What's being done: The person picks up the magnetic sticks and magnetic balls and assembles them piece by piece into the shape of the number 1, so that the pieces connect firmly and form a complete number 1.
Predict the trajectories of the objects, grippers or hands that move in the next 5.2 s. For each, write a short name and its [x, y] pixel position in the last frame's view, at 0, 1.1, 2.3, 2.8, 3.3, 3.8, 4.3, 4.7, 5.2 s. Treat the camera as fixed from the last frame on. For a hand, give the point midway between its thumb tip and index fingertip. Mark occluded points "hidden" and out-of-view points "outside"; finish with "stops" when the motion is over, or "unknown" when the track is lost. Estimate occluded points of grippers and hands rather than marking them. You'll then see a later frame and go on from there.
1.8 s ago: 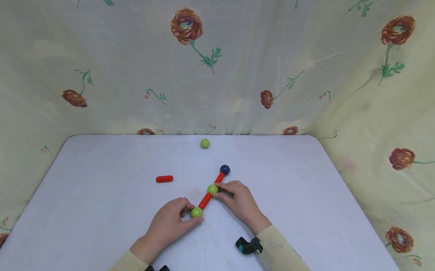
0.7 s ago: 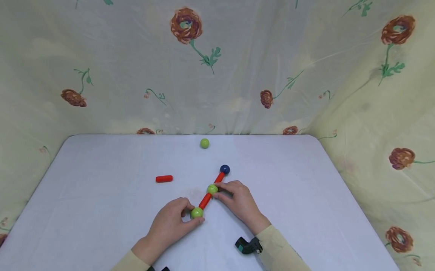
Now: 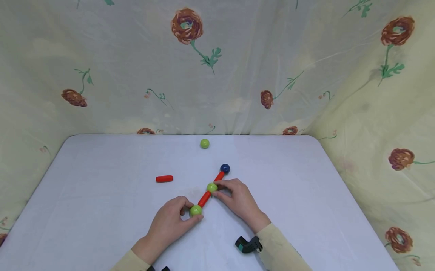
magnetic ball-and-stick chain: [212, 188] [212, 185] [212, 184] [213, 184] [212, 183] [212, 181] [212, 177] [210, 174] [210, 173]
left hand: [203, 209] [204, 204] [173, 175] [168, 174] [170, 174] [171, 177] stops
right hand: [217, 186] [217, 183] [218, 183] [219, 182] [218, 181] [218, 179] [217, 175] [216, 172] [216, 170]

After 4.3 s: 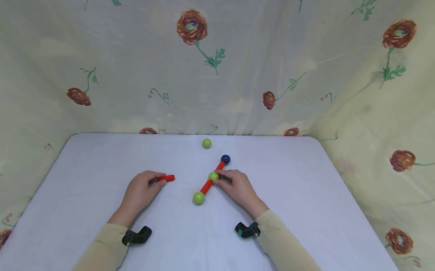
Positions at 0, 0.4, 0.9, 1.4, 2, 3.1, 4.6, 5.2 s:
red magnetic stick: [166, 178] [166, 179] [166, 180] [164, 179] [168, 190] [180, 198] [187, 201] [187, 201]
left hand: [173, 176] [174, 177] [174, 177] [172, 178] [176, 188] [188, 196] [194, 198] [195, 197]

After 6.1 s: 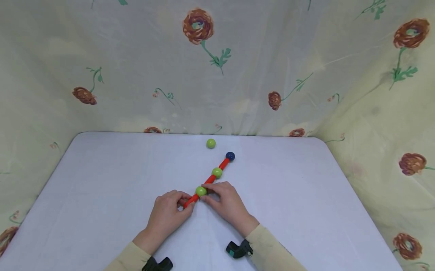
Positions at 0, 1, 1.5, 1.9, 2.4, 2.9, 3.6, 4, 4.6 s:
green magnetic ball: [211, 143] [211, 143] [211, 143] [211, 143] [211, 143] [209, 144] [197, 149] [187, 155] [173, 169]
left hand: [198, 198] [195, 188] [192, 153] [204, 147] [219, 142] [217, 146] [207, 149] [198, 154] [184, 166]

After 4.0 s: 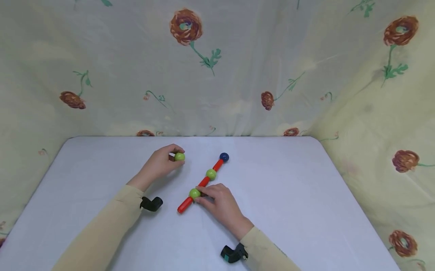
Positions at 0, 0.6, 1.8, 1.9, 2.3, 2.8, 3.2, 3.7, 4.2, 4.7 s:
magnetic ball-and-stick chain: [211, 175] [211, 175] [211, 174] [211, 174] [211, 174] [212, 175] [212, 175] [211, 175] [198, 179] [180, 185]
red magnetic stick: [185, 205] [185, 205] [185, 205] [185, 205] [185, 205] [185, 205] [185, 205] [187, 206] [185, 220] [176, 230]
green magnetic ball: [179, 157] [166, 172] [163, 207] [165, 210] [169, 215] [173, 216] [174, 217] [175, 219] [177, 237] [172, 250]
left hand: [191, 156] [178, 169] [174, 204] [175, 205] [180, 211] [183, 213] [183, 213] [185, 214] [186, 232] [182, 244]
right hand: [201, 192] [202, 191] [202, 191] [202, 191] [202, 191] [202, 191] [203, 190] [216, 171] [205, 176] [189, 181]

